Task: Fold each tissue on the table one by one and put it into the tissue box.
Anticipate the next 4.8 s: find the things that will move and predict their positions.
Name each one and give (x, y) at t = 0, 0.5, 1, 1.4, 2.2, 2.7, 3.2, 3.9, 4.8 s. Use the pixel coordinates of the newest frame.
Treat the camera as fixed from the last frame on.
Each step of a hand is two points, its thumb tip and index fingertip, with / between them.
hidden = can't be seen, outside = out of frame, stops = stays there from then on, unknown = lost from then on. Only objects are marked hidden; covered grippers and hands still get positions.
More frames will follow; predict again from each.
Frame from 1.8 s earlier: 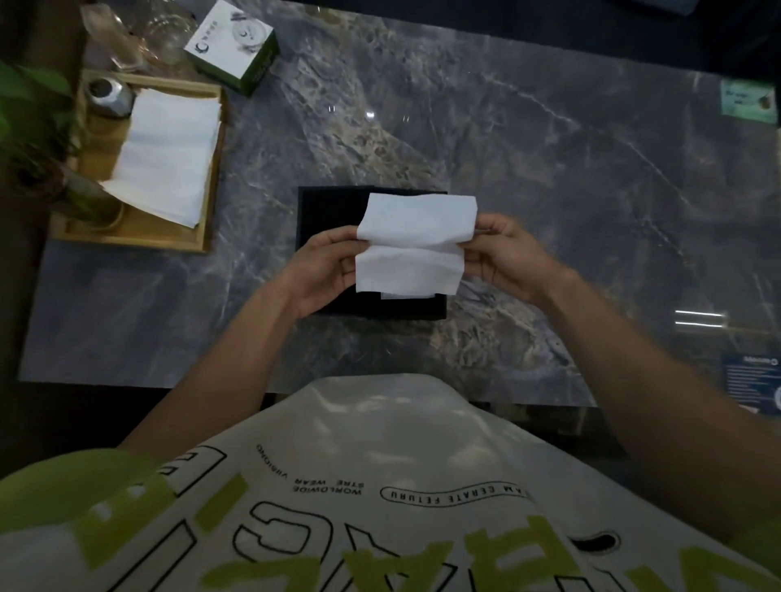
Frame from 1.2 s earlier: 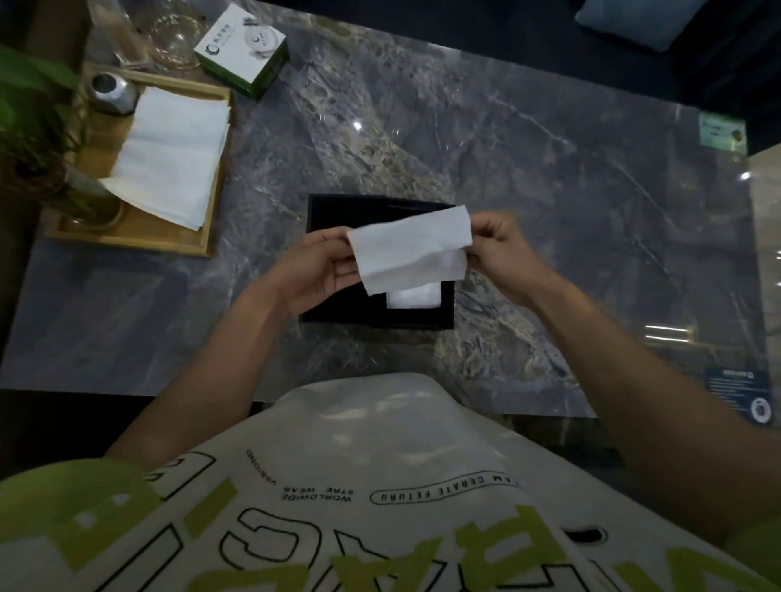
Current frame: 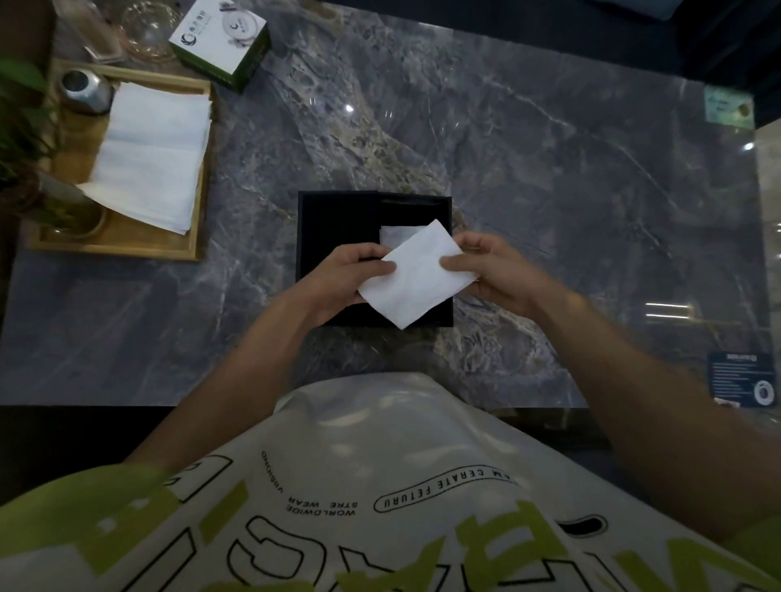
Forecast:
white tissue: (417, 273) (419, 266) (421, 271) (418, 261) (407, 256) (406, 253) (407, 254) (419, 240) (419, 240)
left hand: (394, 266)/(402, 264) (396, 267)/(397, 261) (397, 262)/(395, 238) (405, 281)/(401, 273) (410, 285)/(397, 270) (413, 282)/(398, 258) (411, 292)/(406, 281) (408, 307)/(407, 276) (298, 282)/(265, 256)
right hand: (440, 262)/(440, 256) (434, 259)/(440, 243) (435, 262)/(444, 246) (438, 254)/(431, 228) (430, 256)/(422, 219) (427, 266)/(424, 238) (429, 291)/(419, 285) (444, 293)/(436, 254) (337, 262)/(328, 210)

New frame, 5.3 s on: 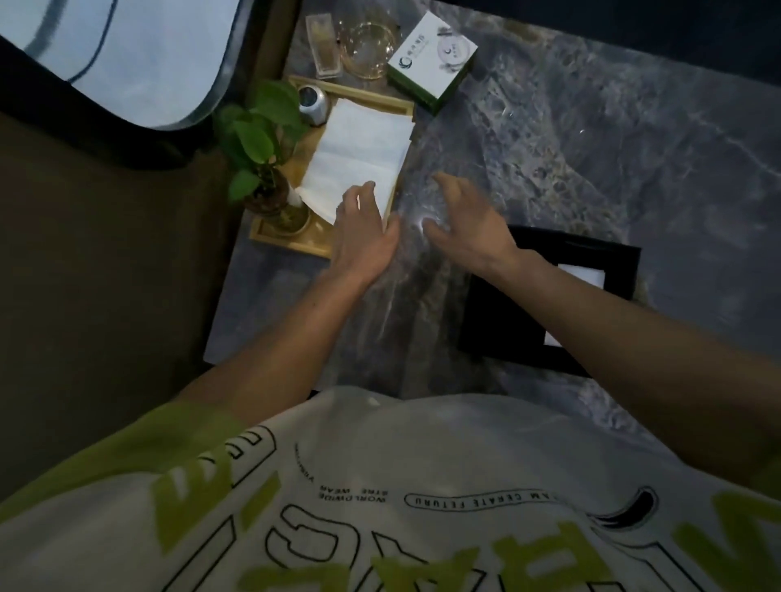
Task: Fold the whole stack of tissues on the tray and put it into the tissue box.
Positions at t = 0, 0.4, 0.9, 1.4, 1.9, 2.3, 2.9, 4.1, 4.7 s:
stack of white tissues: (358, 159) (358, 159) (363, 162) (377, 178) (402, 196) (426, 217) (502, 271) (581, 316) (592, 326)
left hand: (393, 212)/(368, 185) (357, 172)/(330, 136) (342, 157)/(311, 133) (355, 166)/(336, 157) (377, 183)/(367, 187) (399, 201)/(410, 219) (473, 271)/(477, 255) (528, 309)/(542, 286) (539, 291)/(581, 303)
right hand: (425, 218)/(440, 178) (390, 181)/(412, 174) (381, 171)/(390, 172) (397, 175)/(399, 173) (414, 178)/(418, 170) (446, 215)/(443, 191) (538, 274)/(535, 237) (624, 331)/(620, 298) (634, 324)/(653, 303)

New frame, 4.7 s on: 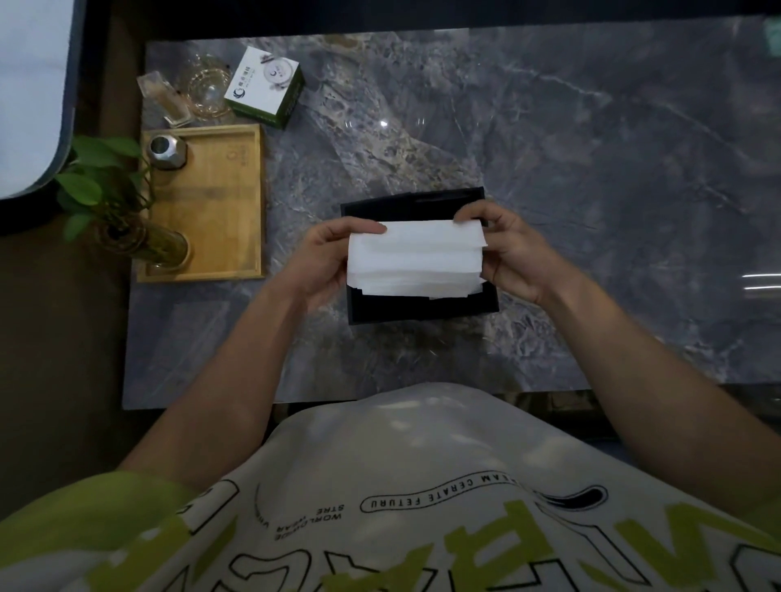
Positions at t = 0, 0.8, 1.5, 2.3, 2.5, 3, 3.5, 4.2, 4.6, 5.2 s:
stack of white tissues: (416, 258) (421, 272) (428, 265) (450, 278) (450, 267) (459, 253) (446, 243) (448, 243) (449, 252) (448, 256)
left hand: (368, 243)/(386, 238) (362, 241)/(379, 237) (413, 267)/(422, 251) (423, 275)/(428, 271) (426, 268)/(425, 267) (432, 264)/(424, 239) (445, 280)/(444, 274) (441, 290)/(439, 263) (430, 292)/(432, 256) (431, 292)/(435, 264)
right hand: (459, 247)/(454, 221) (467, 260)/(459, 257) (468, 225)/(447, 230) (453, 269)/(457, 251) (450, 261)/(460, 245) (467, 255)/(479, 230) (463, 255)/(465, 221) (471, 265)/(468, 229) (476, 279)/(461, 245) (468, 288)/(460, 251)

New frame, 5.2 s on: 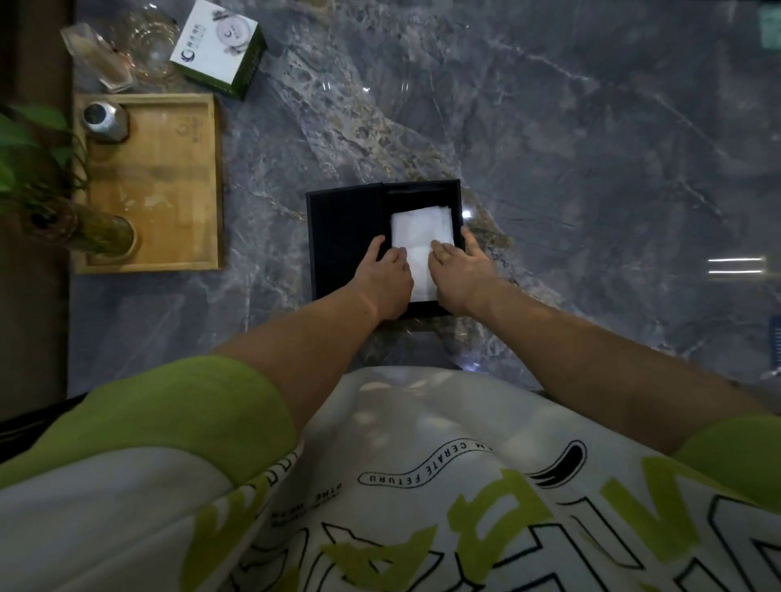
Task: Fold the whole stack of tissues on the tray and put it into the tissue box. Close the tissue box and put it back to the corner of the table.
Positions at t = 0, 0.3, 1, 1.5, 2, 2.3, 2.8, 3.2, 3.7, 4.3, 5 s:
black tissue box: (386, 250) (386, 250) (388, 251) (405, 248) (426, 246) (426, 244) (425, 246) (425, 247) (423, 248) (403, 231) (355, 244)
left hand: (401, 291)/(406, 259) (376, 272)/(384, 231) (300, 257)/(322, 261) (356, 245)/(354, 248) (396, 254)/(381, 259) (408, 277)/(403, 270) (405, 280)/(396, 270) (404, 274)/(394, 269) (392, 237)/(408, 255) (334, 229)/(366, 240) (287, 232)/(322, 236)
right hand: (440, 287)/(433, 247) (450, 271)/(443, 234) (470, 253)/(454, 267) (488, 248)/(463, 259) (509, 240)/(466, 257) (508, 241)/(464, 259) (506, 242)/(463, 259) (502, 240)/(464, 257) (479, 235)/(443, 252) (472, 212)/(439, 226) (404, 208)/(389, 227)

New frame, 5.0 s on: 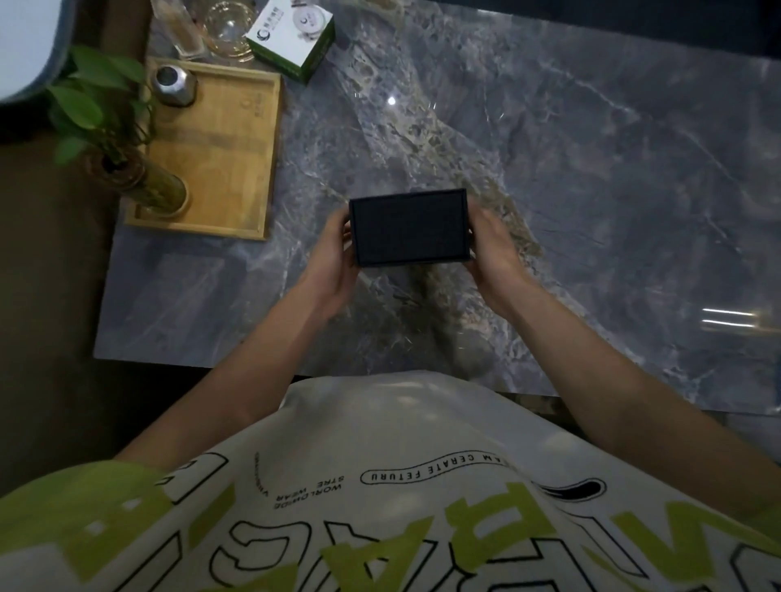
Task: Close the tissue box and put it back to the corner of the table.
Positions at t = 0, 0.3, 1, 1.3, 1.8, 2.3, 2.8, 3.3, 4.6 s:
black tissue box: (409, 227) (383, 241) (349, 265) (346, 266) (341, 265) (339, 265) (341, 265) (336, 264) (342, 265)
white tissue: hidden (379, 217) (350, 264) (349, 264) (355, 255) (352, 258) (345, 258) (341, 259) (349, 256)
left hand: (349, 206)/(376, 217) (346, 229)/(350, 218) (324, 295)/(311, 265) (325, 289)/(310, 263) (324, 288)/(308, 264) (323, 287)/(307, 263) (323, 285)/(306, 262) (350, 292)/(325, 254) (350, 297)/(340, 258)
right hand: (464, 198)/(445, 214) (419, 215)/(423, 220) (382, 279)/(381, 259) (357, 267)/(363, 255) (368, 265)/(375, 244) (360, 260)/(369, 266) (354, 266)/(361, 273) (354, 260)/(354, 267) (370, 249)/(364, 253)

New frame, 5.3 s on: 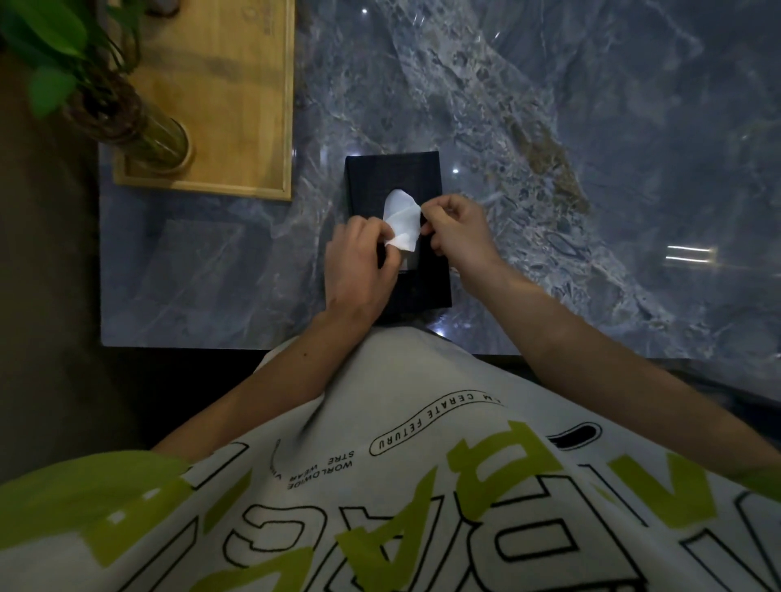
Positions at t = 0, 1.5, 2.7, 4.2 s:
black tissue box: (398, 236) (397, 235) (399, 234) (159, 280)
white tissue: (402, 220) (385, 230) (370, 233) (116, 281)
left hand: (389, 247)/(388, 242) (388, 214)/(370, 211) (351, 222)/(349, 224) (14, 287)/(74, 265)
right hand: (432, 208)/(425, 213) (392, 253)/(400, 189) (433, 221)/(441, 220) (201, 257)/(201, 255)

